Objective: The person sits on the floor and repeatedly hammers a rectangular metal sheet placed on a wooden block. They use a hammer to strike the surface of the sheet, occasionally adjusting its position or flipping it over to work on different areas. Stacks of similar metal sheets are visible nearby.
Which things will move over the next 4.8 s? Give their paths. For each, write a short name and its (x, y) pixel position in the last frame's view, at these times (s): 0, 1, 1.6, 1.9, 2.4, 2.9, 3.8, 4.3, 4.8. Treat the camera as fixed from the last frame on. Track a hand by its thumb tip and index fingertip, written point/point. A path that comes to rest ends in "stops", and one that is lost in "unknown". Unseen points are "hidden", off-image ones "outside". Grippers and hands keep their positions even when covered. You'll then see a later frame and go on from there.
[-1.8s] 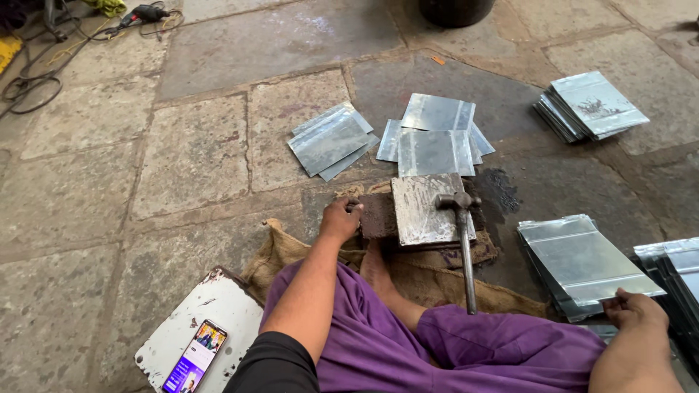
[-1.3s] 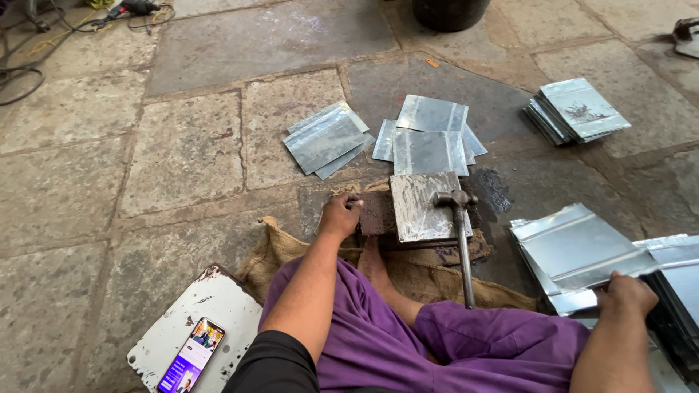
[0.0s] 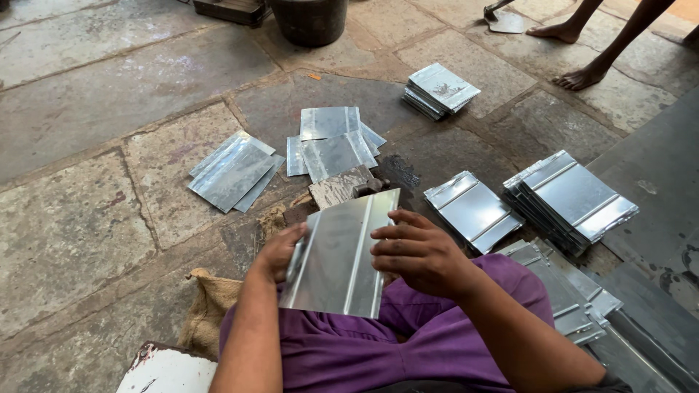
ribbed rectangular metal sheet: (342, 255) (303, 223) (303, 217) (303, 218) (304, 221) (303, 215) (304, 217) stops
ball-peen hammer: (371, 190) (387, 218) (392, 219) (449, 142) (367, 196) (383, 196) (389, 162) (366, 197) (365, 175)
left hand: (306, 228)/(316, 232) (259, 226)/(253, 217) (260, 217)/(246, 219) (277, 215)/(249, 217) (278, 214)/(246, 217) (273, 209)/(255, 219) (274, 211)/(257, 220) (278, 214)/(263, 221) (277, 214)/(264, 225)
right hand: (378, 263)/(375, 261) (394, 223)/(391, 222) (389, 225)/(392, 219) (433, 174)/(437, 172) (378, 217)/(382, 192) (388, 214)/(390, 211) (392, 186)/(396, 177) (372, 205)/(374, 198) (374, 187)/(375, 185)

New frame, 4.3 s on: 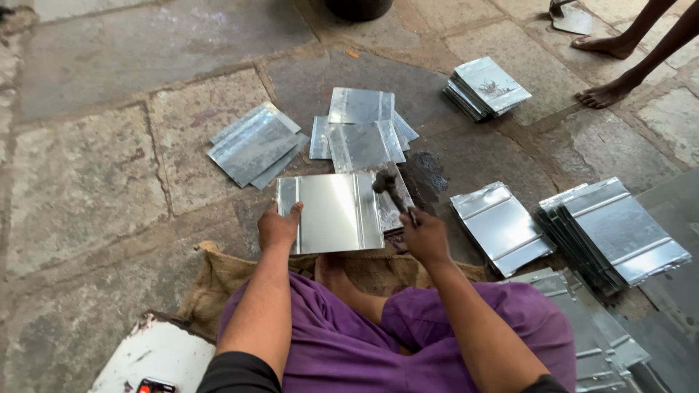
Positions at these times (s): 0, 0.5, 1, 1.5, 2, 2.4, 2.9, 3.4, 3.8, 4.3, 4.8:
ribbed rectangular metal sheet: (330, 213) (330, 213) (332, 212) (328, 214) (315, 200) (338, 192) (339, 199) stops
ball-peen hammer: (399, 201) (401, 177) (401, 212) (426, 220) (423, 227) (443, 233) (430, 234) (427, 235) (428, 224) (406, 231) (404, 230)
left hand: (303, 203)/(286, 207) (302, 203)/(286, 211) (302, 204)/(285, 211) (296, 206)/(280, 212) (271, 197)/(273, 202) (302, 212)/(308, 199) (315, 216)/(294, 214) (310, 214)/(303, 212) (308, 215)/(299, 212) (305, 214)/(301, 212) (315, 206)/(289, 203)
right hand: (404, 211)/(407, 203) (409, 192)/(410, 190) (410, 225)/(415, 217) (422, 239)/(423, 231) (428, 233)/(424, 249) (445, 232)/(435, 244) (425, 240)/(426, 251) (421, 242)/(420, 253) (423, 243)/(425, 240) (409, 251)/(417, 241) (407, 249)/(413, 236)

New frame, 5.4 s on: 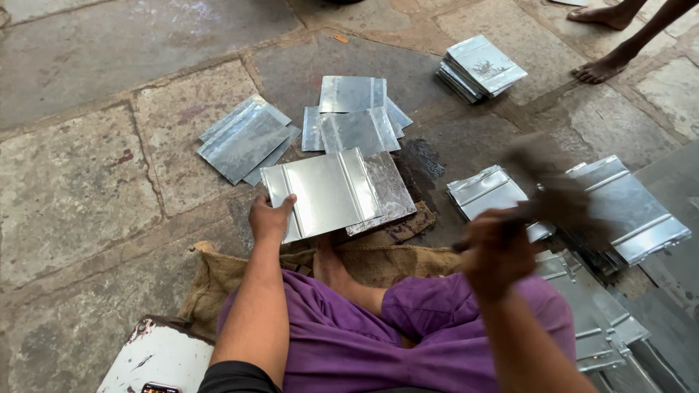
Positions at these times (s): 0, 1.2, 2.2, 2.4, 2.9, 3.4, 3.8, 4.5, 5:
ball-peen hammer: (535, 205) (418, 201) (404, 212) stops
right hand: (480, 222)/(490, 203) (419, 229)/(426, 211) (408, 234)/(413, 219) (413, 233)/(417, 218) (408, 236)/(416, 217) (405, 239)/(413, 223) (404, 236)/(411, 221) (414, 226)/(416, 212) (410, 228)/(413, 212)

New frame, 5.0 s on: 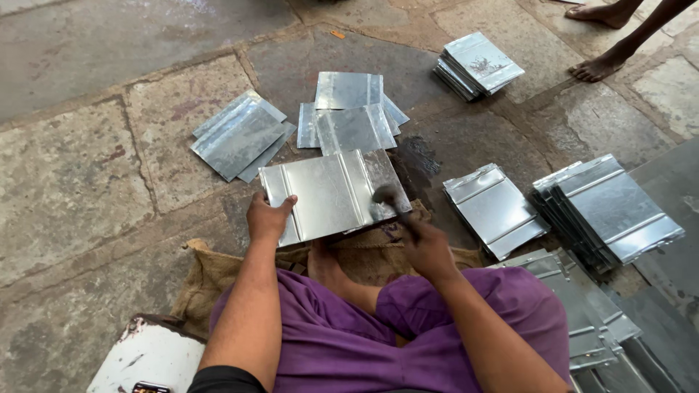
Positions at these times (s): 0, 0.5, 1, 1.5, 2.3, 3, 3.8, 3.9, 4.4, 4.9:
ribbed rectangular metal sheet: (318, 198) (319, 198) (321, 199) (323, 200) (321, 202) (323, 204) (322, 205) (322, 207) (323, 207) (329, 207)
ball-peen hammer: (399, 213) (435, 200) (434, 195) (469, 192) (395, 198) (448, 178) (390, 204) (395, 194) (394, 198) (399, 199)
left hand: (294, 200)/(270, 199) (294, 198)/(263, 188) (294, 198)/(259, 186) (296, 199)/(261, 188) (294, 200)/(262, 189) (295, 202)/(261, 191) (294, 204)/(270, 195) stops
right hand: (404, 229)/(407, 212) (424, 217)/(431, 200) (424, 217)/(428, 200) (442, 213)/(452, 194) (400, 218)/(405, 200) (433, 204)/(436, 192) (398, 218)/(399, 203) (405, 213)/(407, 192) (398, 214)/(403, 203) (403, 214)/(409, 210)

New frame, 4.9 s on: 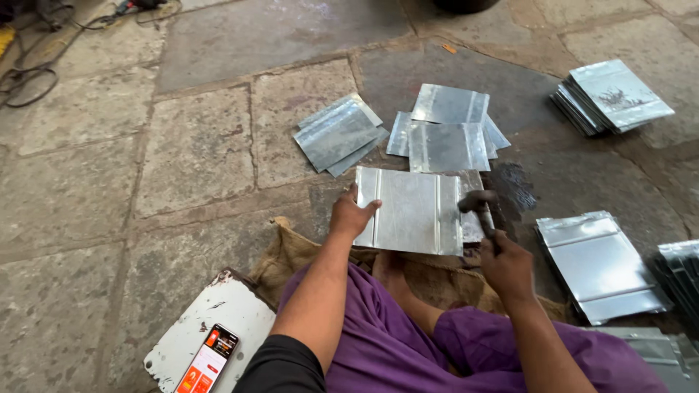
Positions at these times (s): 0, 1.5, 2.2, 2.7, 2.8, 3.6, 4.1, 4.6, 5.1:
ball-peen hammer: (485, 219) (522, 213) (485, 208) (477, 210) (491, 198) (514, 198) (519, 192) (508, 188) (475, 198)
right hand: (486, 236)/(494, 233) (504, 228)/(515, 213) (485, 223)/(494, 208) (480, 220)/(488, 210) (487, 218)/(495, 205) (496, 214)/(505, 203) (502, 210)/(507, 201) (495, 209)/(504, 194) (476, 212)/(482, 204)

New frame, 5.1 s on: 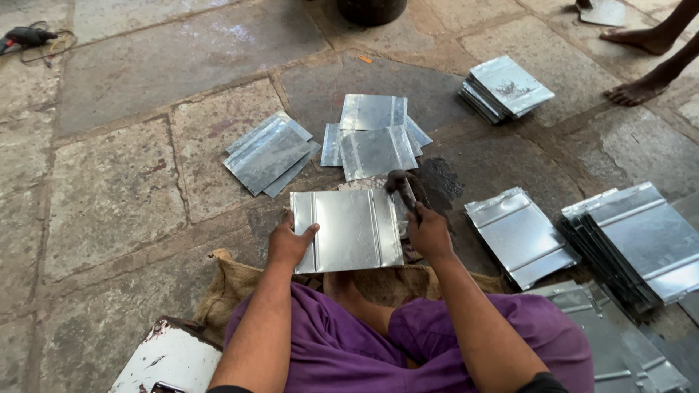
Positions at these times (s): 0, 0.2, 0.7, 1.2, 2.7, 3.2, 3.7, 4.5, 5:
ribbed rectangular metal sheet: (346, 230) (343, 222) (336, 204) (337, 203) (338, 202) (340, 205) (342, 201) (346, 208) (347, 206)
ball-peen hammer: (408, 199) (422, 202) (453, 201) (403, 235) (530, 186) (441, 185) (416, 198) (552, 225) (490, 182)
left hand: (318, 226)/(290, 213) (314, 220)/(297, 220) (315, 209)/(281, 206) (319, 209)/(286, 205) (318, 208)/(287, 202) (318, 210)/(289, 205) stops
right hand: (411, 212)/(416, 204) (420, 217)/(427, 210) (455, 226)/(460, 211) (415, 247)/(419, 238) (500, 232)/(488, 212) (451, 220)/(446, 211) (426, 223)/(421, 222) (484, 238)/(478, 218) (478, 229)/(472, 211)

